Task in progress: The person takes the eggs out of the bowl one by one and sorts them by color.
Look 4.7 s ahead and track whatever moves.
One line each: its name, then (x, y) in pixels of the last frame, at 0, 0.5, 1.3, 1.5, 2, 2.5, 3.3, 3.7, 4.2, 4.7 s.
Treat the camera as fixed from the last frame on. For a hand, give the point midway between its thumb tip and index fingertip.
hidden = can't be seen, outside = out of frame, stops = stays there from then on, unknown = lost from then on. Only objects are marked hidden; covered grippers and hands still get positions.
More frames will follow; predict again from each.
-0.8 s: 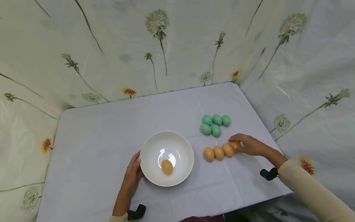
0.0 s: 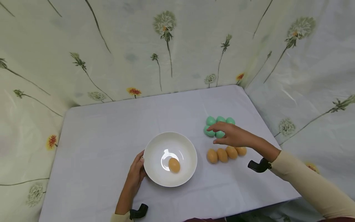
brown egg: (174, 165) (174, 165) (171, 169) (170, 172) (173, 168) (196, 148) (250, 137) (255, 140) (253, 144) (250, 147)
right hand: (216, 136) (188, 149) (178, 168) (177, 171) (178, 169) (198, 150) (249, 137) (254, 139) (252, 143) (250, 145)

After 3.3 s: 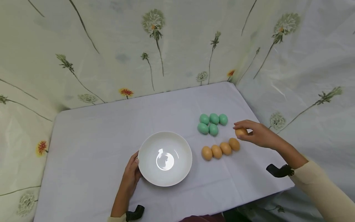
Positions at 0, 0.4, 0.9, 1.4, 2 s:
brown egg: (241, 132) (247, 135) (245, 140) (243, 142) (241, 143)
right hand: (241, 132) (246, 134) (244, 138) (242, 140) (241, 142)

